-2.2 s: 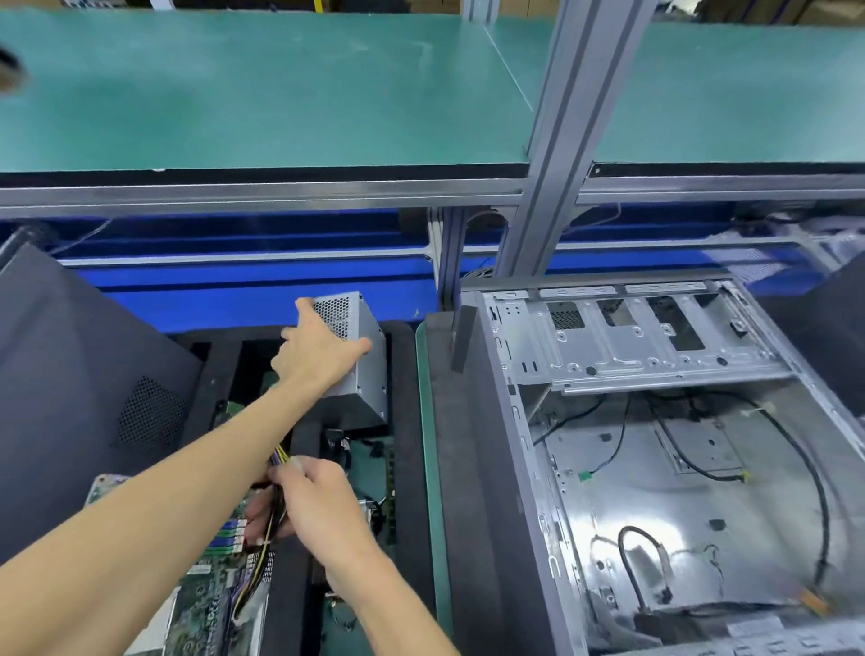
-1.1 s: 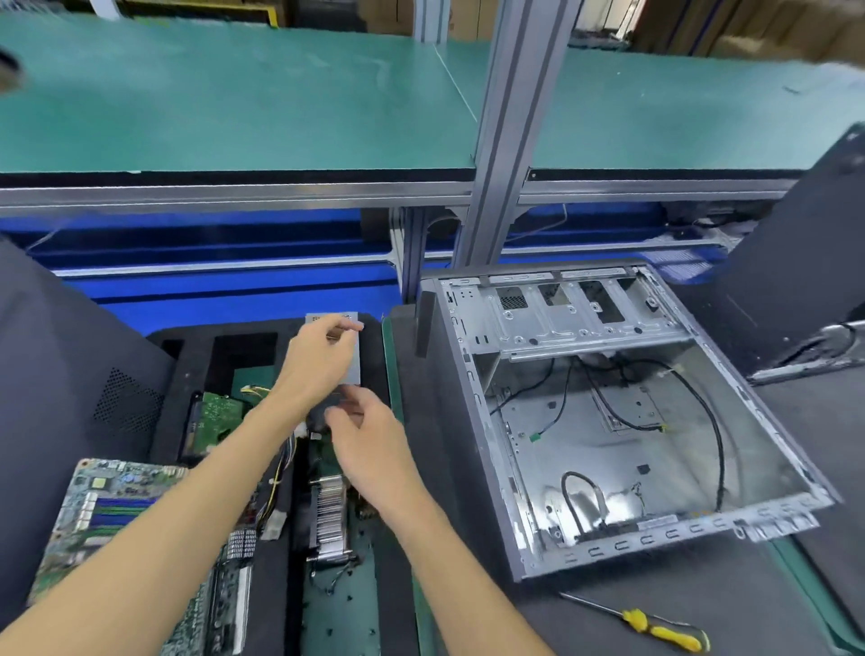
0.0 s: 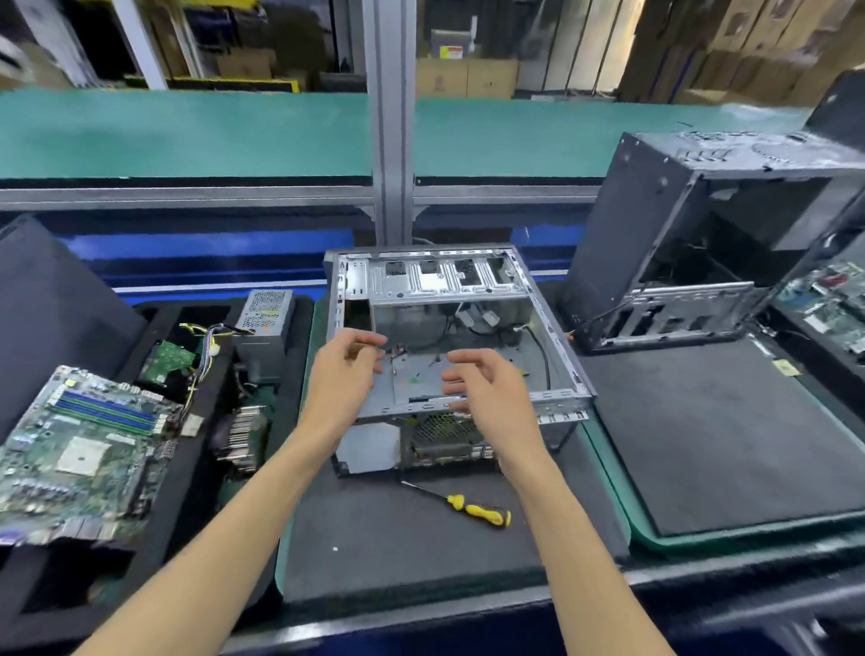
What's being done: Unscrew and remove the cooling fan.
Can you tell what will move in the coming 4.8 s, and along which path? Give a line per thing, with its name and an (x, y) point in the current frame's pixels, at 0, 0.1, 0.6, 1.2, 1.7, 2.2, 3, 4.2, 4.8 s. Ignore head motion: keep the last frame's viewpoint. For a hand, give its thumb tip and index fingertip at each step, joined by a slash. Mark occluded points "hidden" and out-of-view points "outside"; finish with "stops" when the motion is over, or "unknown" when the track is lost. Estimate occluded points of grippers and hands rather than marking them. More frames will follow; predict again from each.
yellow-handled screwdriver: (461, 503) (461, 503) (461, 503) (463, 501) (476, 493) (455, 491) (440, 479) (426, 483) (417, 487)
left hand: (366, 347)/(384, 341) (374, 361)/(395, 353) (441, 420)/(419, 402) (436, 418)/(419, 397) (412, 436)/(423, 393) (407, 427)/(412, 401) (403, 421)/(413, 389) (402, 420)/(416, 390) (429, 426)/(418, 392)
right hand: (463, 366)/(448, 358) (474, 381)/(460, 373) (466, 444)/(454, 452) (476, 506)/(478, 495) (479, 497)/(473, 498) (454, 494)/(436, 500) (447, 483)/(426, 492) (423, 483)/(404, 494) (416, 482)/(394, 504)

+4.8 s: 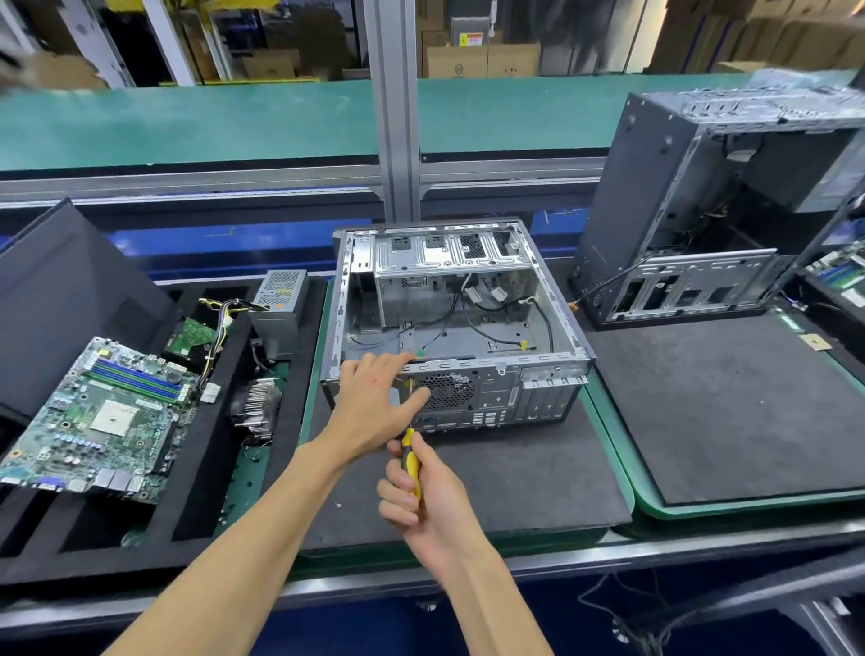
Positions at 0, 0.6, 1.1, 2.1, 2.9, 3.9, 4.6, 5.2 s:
yellow-handled screwdriver: (408, 441) (407, 441) (401, 439) (390, 434) (380, 438) (418, 438) (434, 423) (418, 427)
left hand: (422, 385)/(415, 355) (419, 388)/(417, 358) (407, 382)/(416, 351) (376, 354)/(404, 366) (376, 353)/(405, 365) (405, 350)/(431, 359) (413, 379)/(438, 356) (400, 386)/(424, 361)

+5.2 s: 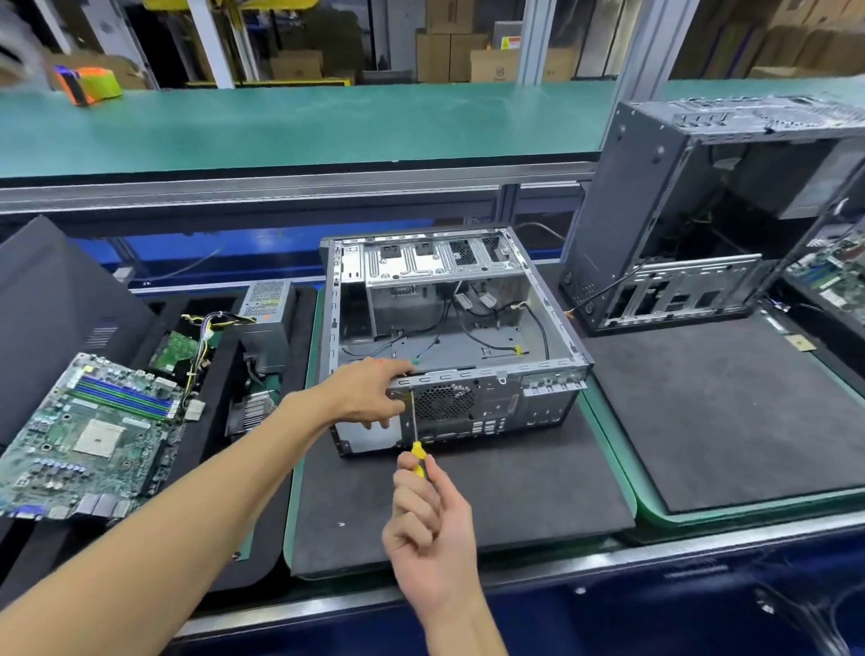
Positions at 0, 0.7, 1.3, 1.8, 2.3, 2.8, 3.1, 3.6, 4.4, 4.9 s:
left hand: (396, 403)/(419, 376) (403, 402)/(413, 384) (402, 399)/(397, 377) (403, 399)/(396, 382) (405, 397)/(409, 371) (406, 397)/(415, 371) (407, 398)/(417, 368) (405, 399)/(408, 380) (406, 399)/(397, 381) (409, 398)/(406, 375)
right hand: (420, 465)/(410, 471) (418, 464)/(405, 470) (402, 445)/(390, 478) unknown

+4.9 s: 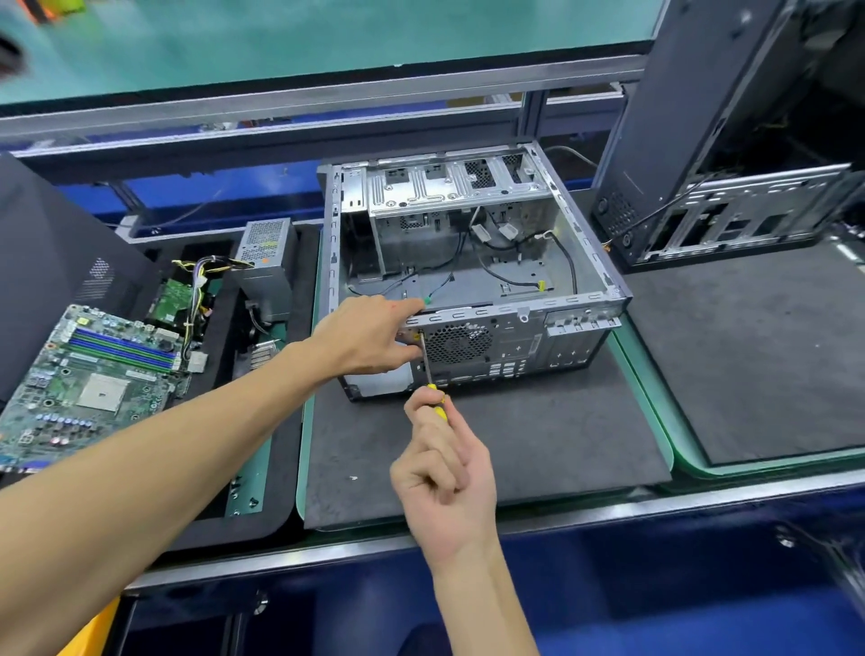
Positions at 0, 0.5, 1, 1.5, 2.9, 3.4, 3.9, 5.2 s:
yellow-handled screwdriver: (432, 400) (430, 399) (428, 394) (425, 389) (428, 407) (427, 406) (417, 406) (412, 410)
left hand: (421, 344)/(417, 319) (420, 341)/(412, 316) (422, 342)/(420, 308) (420, 342)/(413, 313) (420, 341)/(416, 313) (422, 342)/(426, 303) stops

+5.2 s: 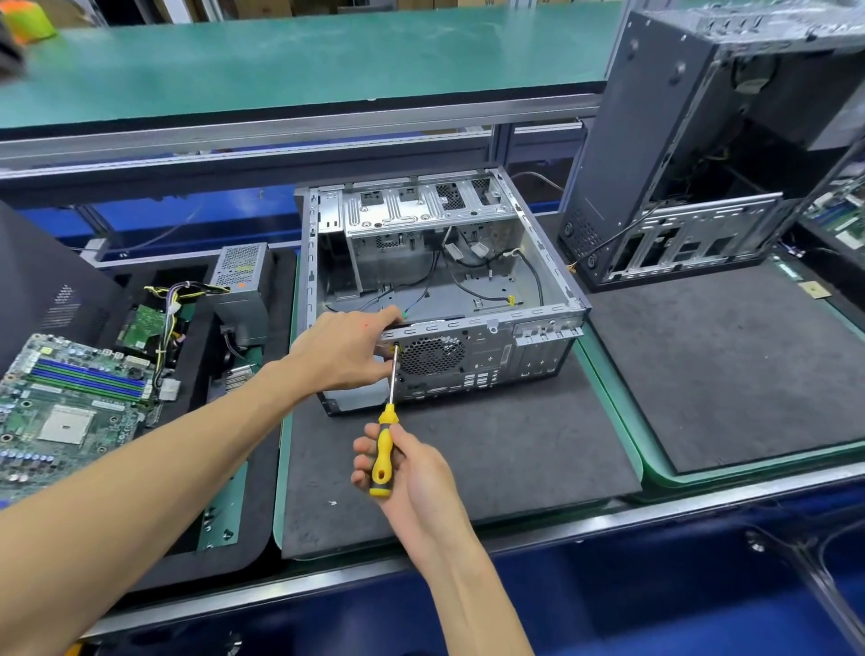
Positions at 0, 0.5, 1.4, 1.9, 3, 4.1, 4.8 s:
yellow-handled screwdriver: (388, 418) (391, 416) (401, 409) (399, 410) (396, 414) (411, 413) (398, 411)
right hand: (386, 426)/(358, 432) (383, 424)/(366, 429) (398, 416)/(381, 425) (400, 410)/(382, 438) (391, 418)/(376, 431) (413, 419)/(399, 437) (399, 404)/(377, 423)

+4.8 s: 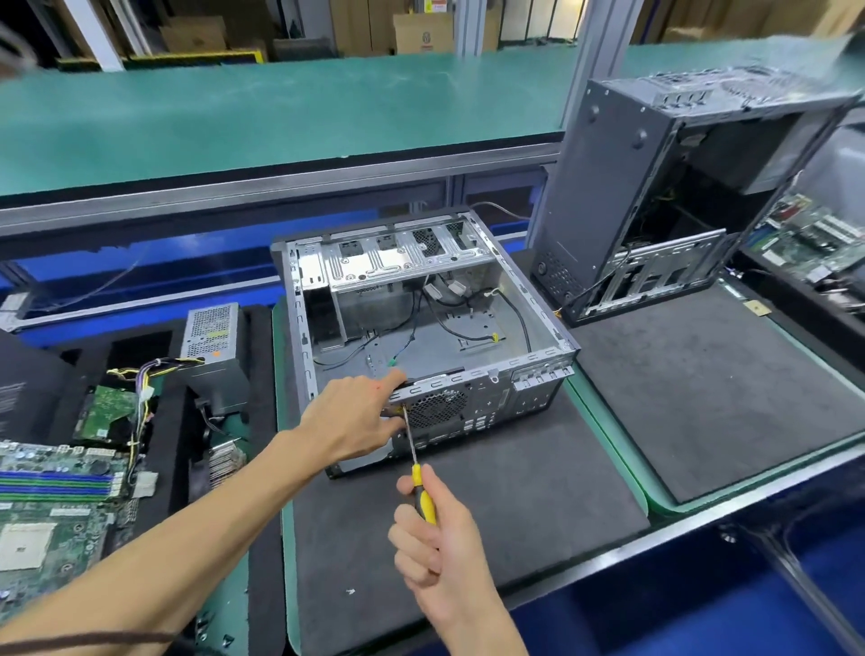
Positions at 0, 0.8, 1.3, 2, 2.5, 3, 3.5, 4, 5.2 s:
right hand: (416, 468)/(399, 492) (435, 473)/(403, 504) (411, 477)/(404, 503) (427, 478)/(413, 503) (416, 473)/(411, 504) (416, 468)/(413, 506) unknown

